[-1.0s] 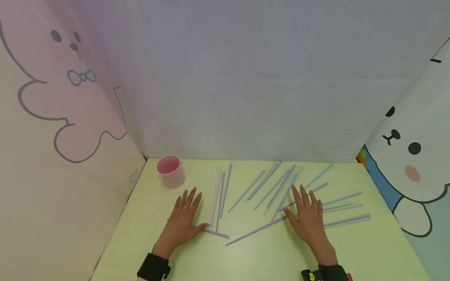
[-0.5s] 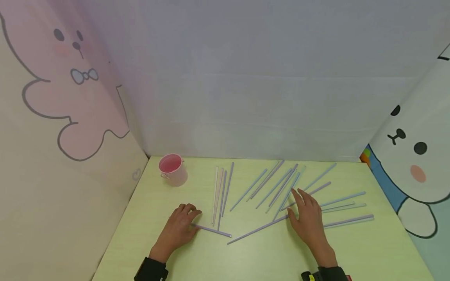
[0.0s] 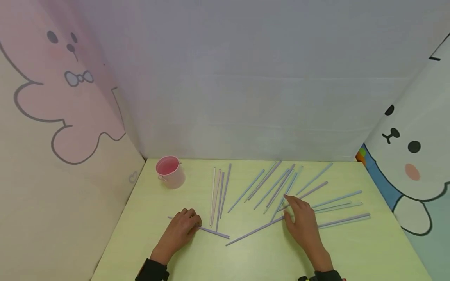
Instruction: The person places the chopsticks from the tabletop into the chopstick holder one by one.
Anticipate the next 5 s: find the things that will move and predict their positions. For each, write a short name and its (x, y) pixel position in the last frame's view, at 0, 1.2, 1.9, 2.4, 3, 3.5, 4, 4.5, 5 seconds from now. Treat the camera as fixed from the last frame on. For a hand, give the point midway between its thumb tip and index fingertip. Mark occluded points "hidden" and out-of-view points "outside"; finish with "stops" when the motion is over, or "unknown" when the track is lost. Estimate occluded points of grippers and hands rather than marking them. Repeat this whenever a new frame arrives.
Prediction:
purple chopstick: (199, 227) (194, 209) (178, 188) (162, 176) (147, 162) (144, 157) (153, 158) (156, 161) (160, 163)
left hand: (199, 228) (189, 215) (176, 196) (162, 180) (150, 168) (148, 160) (155, 162) (159, 164) (163, 166)
right hand: (284, 204) (306, 208) (340, 215) (361, 224) stops

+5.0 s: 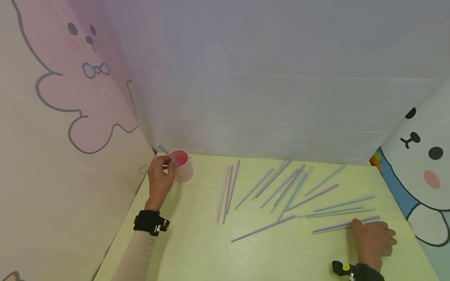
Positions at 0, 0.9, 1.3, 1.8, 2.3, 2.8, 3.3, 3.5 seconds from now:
purple chopstick: (170, 157) (169, 168) stops
pale blue-green chopstick: (345, 227) (352, 237) (364, 242) (367, 245) (366, 234) (347, 220) (325, 217) hidden
left hand: (172, 160) (168, 165) (166, 173) (175, 188) (181, 191) (187, 191) (199, 191) unknown
right hand: (369, 228) (370, 231) (369, 236) (370, 239) (368, 223) (348, 211) (323, 201) unknown

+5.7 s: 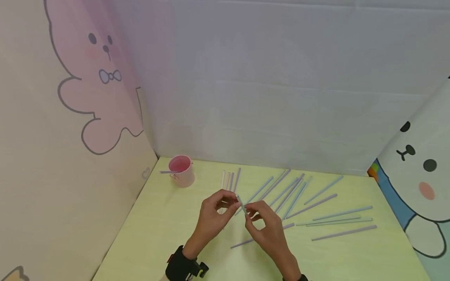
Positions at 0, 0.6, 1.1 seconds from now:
pale blue-green chopstick: (246, 212) (243, 208) (221, 193)
left hand: (238, 203) (234, 197) (210, 183)
right hand: (245, 213) (243, 208) (262, 210)

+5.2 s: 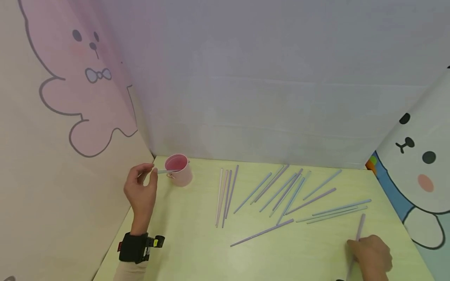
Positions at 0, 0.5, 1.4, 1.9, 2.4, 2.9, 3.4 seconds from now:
purple chopstick: (356, 245) (353, 239) (327, 214) (311, 207) (281, 207) (260, 209) (245, 212)
left hand: (153, 168) (159, 170) (193, 184) (199, 186) (211, 186) (222, 190) (233, 198)
right hand: (354, 247) (351, 237) (324, 214) (310, 207) (282, 209) (261, 212) (247, 216)

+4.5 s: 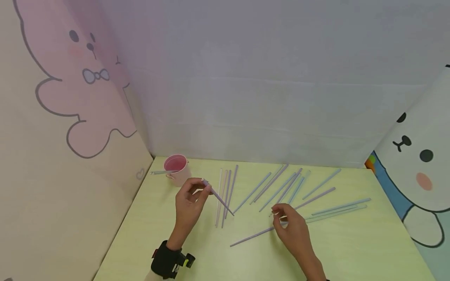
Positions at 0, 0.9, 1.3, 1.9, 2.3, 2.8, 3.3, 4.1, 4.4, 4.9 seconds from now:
purple chopstick: hidden (177, 176) (161, 167) (157, 169) (161, 170) (168, 171) stops
pale blue-green chopstick: (337, 214) (337, 214) (337, 214) (336, 214) (340, 215) (348, 219) (350, 220) (356, 233) (354, 228) (335, 207)

